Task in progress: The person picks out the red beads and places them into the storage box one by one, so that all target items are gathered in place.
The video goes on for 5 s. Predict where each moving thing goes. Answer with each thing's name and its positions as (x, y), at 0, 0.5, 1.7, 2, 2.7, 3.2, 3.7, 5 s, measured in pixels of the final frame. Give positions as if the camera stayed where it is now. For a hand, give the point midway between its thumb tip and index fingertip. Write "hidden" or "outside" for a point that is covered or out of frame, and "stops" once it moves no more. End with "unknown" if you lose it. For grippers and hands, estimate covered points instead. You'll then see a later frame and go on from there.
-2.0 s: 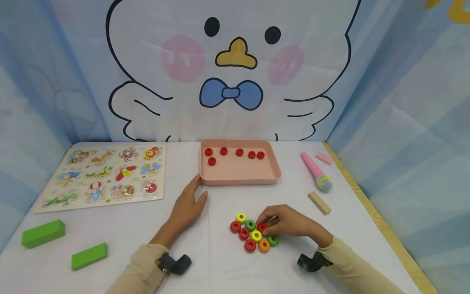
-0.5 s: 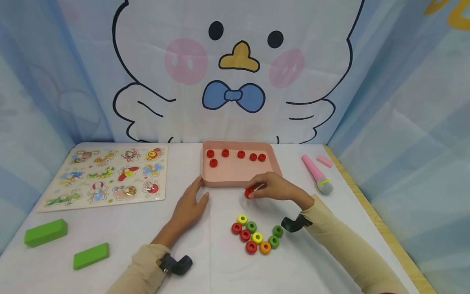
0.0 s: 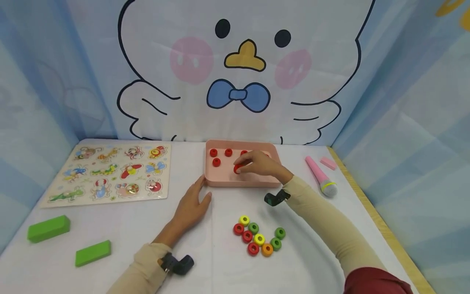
red bead: (237, 169) (231, 161) stops
red bead: (239, 229) (239, 229) (239, 229) (239, 229) (237, 231) (236, 228) (243, 191) (243, 162)
right hand: (238, 168) (230, 159) (241, 188) (242, 217) (237, 232) (237, 230) (243, 191) (243, 161)

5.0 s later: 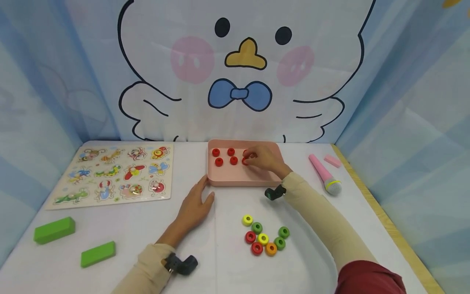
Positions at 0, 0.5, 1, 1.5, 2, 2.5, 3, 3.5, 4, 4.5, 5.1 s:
red bead: (250, 238) (250, 238) (250, 238) (250, 238) (250, 239) (250, 238) (252, 210) (258, 167) stops
right hand: (245, 160) (253, 188) (251, 227) (248, 238) (248, 241) (249, 241) (252, 211) (256, 167) (255, 165) (255, 165) (262, 185)

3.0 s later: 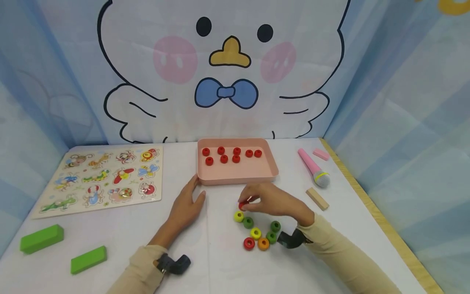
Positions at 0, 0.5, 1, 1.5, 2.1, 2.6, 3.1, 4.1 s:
red bead: (242, 206) (248, 164) stops
red bead: (249, 243) (249, 243) (249, 243) (249, 243) (249, 243) (249, 243) (248, 245) (249, 226)
right hand: (242, 207) (246, 164) (246, 163) (245, 162) (252, 181) (248, 228) (247, 247) (248, 232)

